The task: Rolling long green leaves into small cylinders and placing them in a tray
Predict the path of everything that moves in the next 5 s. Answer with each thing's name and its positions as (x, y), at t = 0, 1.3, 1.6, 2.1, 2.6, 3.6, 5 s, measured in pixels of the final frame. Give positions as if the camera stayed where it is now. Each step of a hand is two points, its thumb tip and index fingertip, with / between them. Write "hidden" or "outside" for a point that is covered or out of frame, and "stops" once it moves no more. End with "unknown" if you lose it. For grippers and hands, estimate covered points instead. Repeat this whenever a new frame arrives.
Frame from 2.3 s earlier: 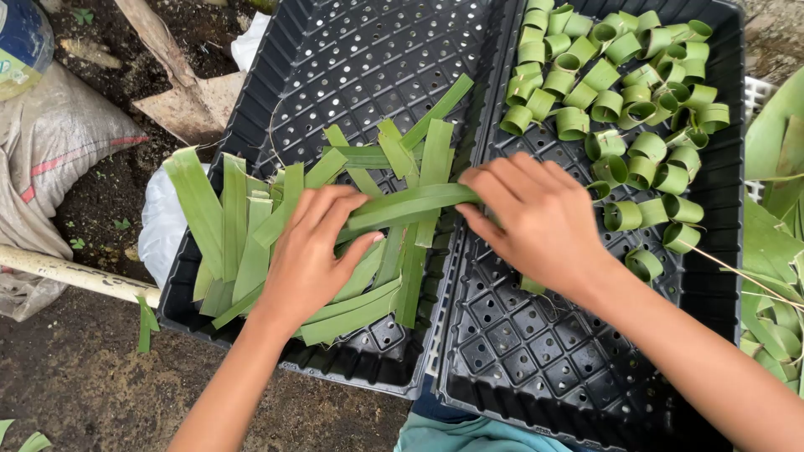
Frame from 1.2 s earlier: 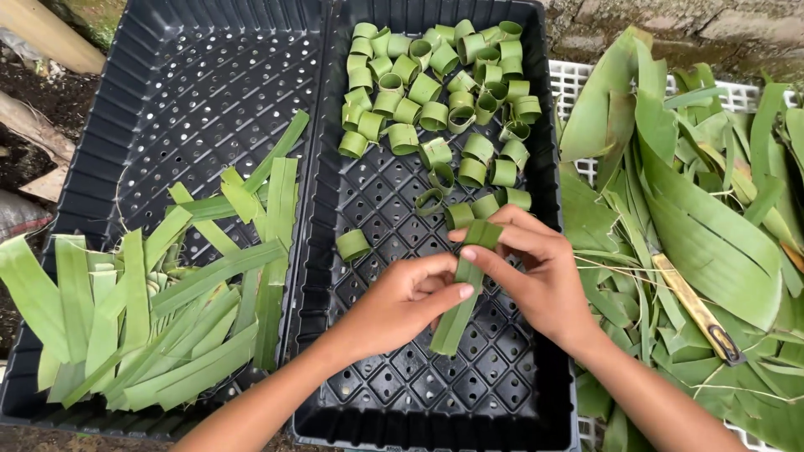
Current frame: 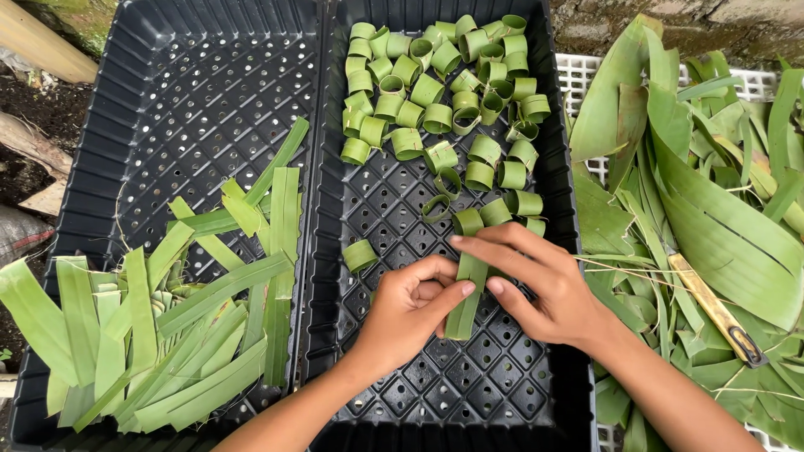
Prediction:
green leaf strip: (466, 295) (474, 297) (468, 308) (461, 279) (444, 268) (471, 251) (457, 261)
left hand: (469, 286)/(467, 291) (473, 300)/(473, 304) (465, 298)/(472, 304) (459, 281)/(472, 274) (445, 268)/(451, 263) (464, 277)/(466, 261) (455, 269)/(461, 263)
right hand: (493, 280)/(458, 242) (470, 279)/(479, 256) (455, 297)/(471, 282) (449, 310)/(462, 293) (452, 297)/(457, 276) (483, 255)/(487, 265) (470, 265)/(472, 280)

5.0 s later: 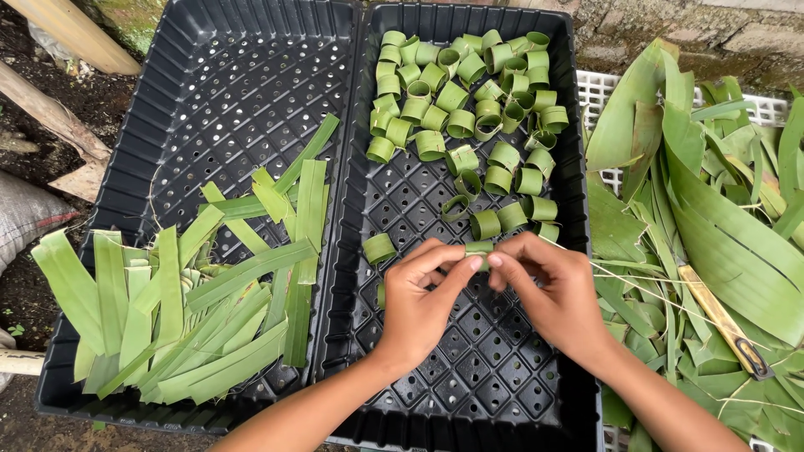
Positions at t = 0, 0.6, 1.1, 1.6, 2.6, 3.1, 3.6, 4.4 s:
green leaf strip: (479, 255) (464, 242) (464, 241) (467, 245) (464, 251) (465, 256) (468, 252) (478, 259)
thin pale stick: (634, 284) (613, 275) (591, 286) (593, 294) (593, 287) (588, 296) (591, 289) (602, 274)
left hand: (477, 263)/(482, 258) (462, 247)/(468, 240) (461, 250)/(466, 241) (470, 263)/(472, 261) (453, 248)/(463, 251) (453, 248)/(467, 257) (459, 257)/(471, 256) (469, 259)/(486, 257)
right hand: (491, 259)/(492, 274) (535, 254)/(530, 250) (488, 255)/(483, 274) (492, 270)/(498, 287) (488, 256)/(485, 265) (483, 260)/(485, 272) (486, 255)/(487, 268) (500, 252)/(496, 279)

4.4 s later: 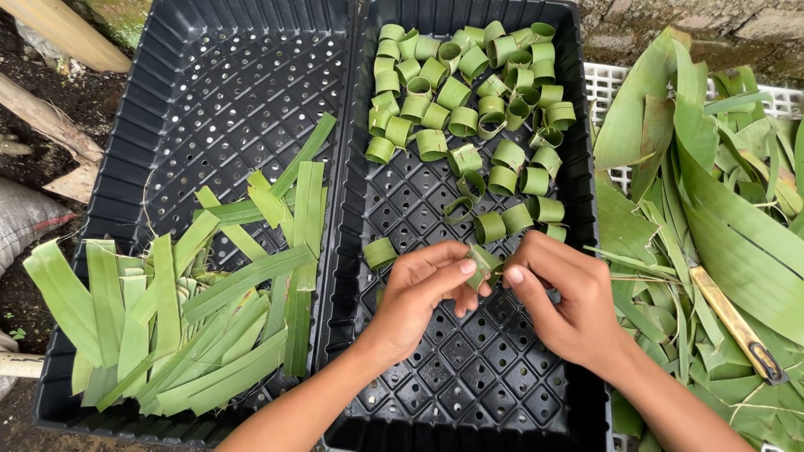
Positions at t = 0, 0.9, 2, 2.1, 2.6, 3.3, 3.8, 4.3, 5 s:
green leaf strip: (482, 265) (469, 226) (486, 229) stops
green leaf strip: (247, 276) (247, 276) (247, 276) (240, 274) (219, 258) (328, 202) (481, 249) (464, 264) (469, 260)
thin pale stick: (612, 281) (635, 273) (620, 255) stops
left hand: (473, 266)/(491, 263) (457, 259)/(459, 232) (242, 285)/(232, 274) (242, 288)/(229, 272) (213, 272)/(207, 264) (330, 238)/(329, 237) (468, 265)/(471, 263) (459, 259)/(465, 263) (459, 263)/(456, 263)
right hand: (507, 260)/(502, 287) (528, 238)/(537, 234) (274, 277)/(267, 256) (264, 280)/(252, 255) (265, 252)/(258, 253) (335, 209)/(331, 208) (505, 218)/(512, 211) (494, 251)/(485, 240) (496, 260)/(495, 221)

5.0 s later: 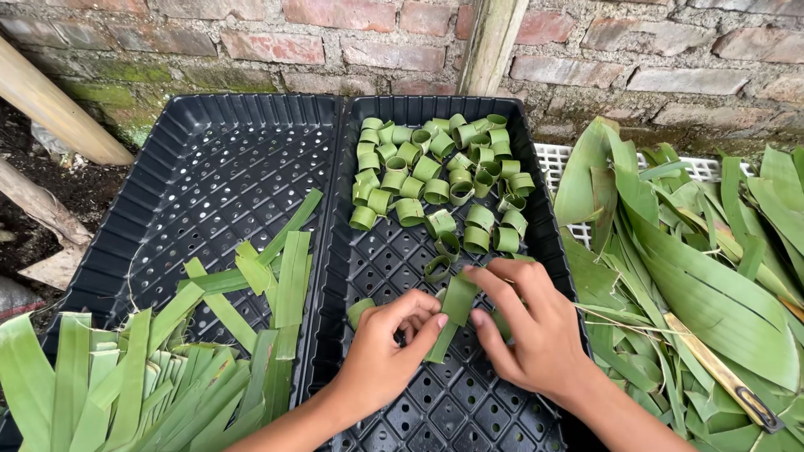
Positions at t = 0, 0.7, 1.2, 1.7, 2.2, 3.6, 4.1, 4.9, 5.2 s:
green leaf strip: (452, 314) (445, 326) (443, 327) (441, 316) (447, 304) (435, 279) (436, 287) (438, 293) (444, 299)
thin pale stick: (616, 320) (616, 320) (616, 320) (616, 320) (616, 320) (593, 314) (571, 335) (567, 353) (568, 352)
left hand: (444, 320)/(441, 321) (445, 322)/(447, 310) (432, 307)/(451, 295) (434, 308)/(445, 292) (434, 312)/(444, 293) (426, 295)/(431, 287) (429, 299)/(430, 292) (434, 304)/(434, 299) (438, 309)/(438, 304)
right hand: (478, 310)/(472, 273) (453, 314)/(467, 287) (449, 329)/(447, 300) (438, 348)/(440, 308) (449, 327)/(470, 322) (526, 299)/(540, 295) (473, 304)/(472, 304) (465, 317)/(456, 318) (465, 321)/(462, 328)

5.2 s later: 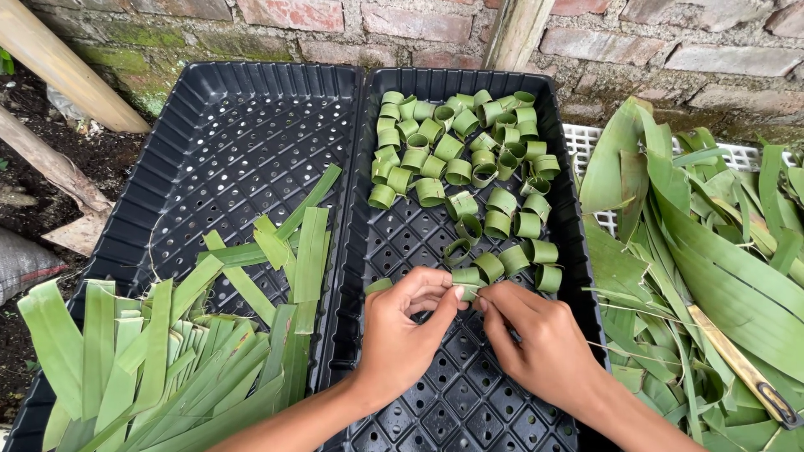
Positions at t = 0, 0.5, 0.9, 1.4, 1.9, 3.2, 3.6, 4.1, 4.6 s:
thin pale stick: (590, 342) (591, 344) (592, 352) (593, 328) (593, 321) (604, 330) (594, 322) (595, 326) (600, 337)
left hand: (462, 293)/(461, 288) (465, 300)/(463, 296) (470, 309)/(467, 306) (456, 289)/(459, 287) (450, 282)/(459, 281) (476, 311)/(480, 311) (464, 289)/(472, 292) (452, 285)/(448, 301) (456, 287)/(459, 296)
right hand: (487, 306)/(483, 312) (487, 307)/(489, 317) (491, 319)/(490, 322) (488, 296)/(489, 308) (489, 297)/(486, 309) (488, 300)/(498, 320) (495, 293)/(503, 325) (481, 306)/(487, 306) (489, 296)/(490, 301)

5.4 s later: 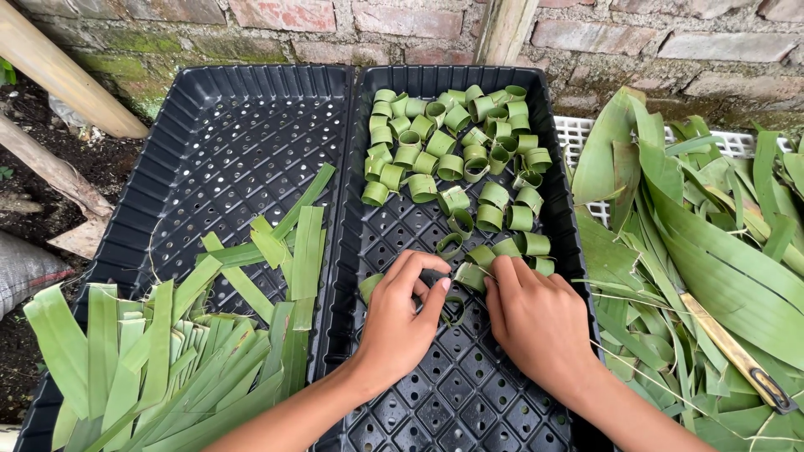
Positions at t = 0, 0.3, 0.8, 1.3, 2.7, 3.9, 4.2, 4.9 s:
thin pale stick: (603, 348) (604, 352) (550, 360) (550, 360) (585, 290) (571, 279) (582, 278) (509, 250)
small green leaf roll: (371, 288) (371, 288) hidden hidden (383, 208) stops
small green leaf roll: hidden hidden hidden hidden (480, 267) (527, 271) stops
left hand: (443, 282)/(449, 275) (457, 304)/(451, 281) (415, 349)/(404, 299) (376, 303)/(405, 270) (389, 278)/(400, 243) (474, 306)/(526, 288) (469, 300)/(532, 282) (408, 334)/(419, 297)
right hand: (490, 279)/(506, 288) (494, 281)/(504, 281) (445, 327)/(443, 291) (462, 266)/(443, 265) (497, 287)/(496, 261) (603, 287)/(607, 283) (610, 290)/(613, 289) (545, 289)/(554, 272)

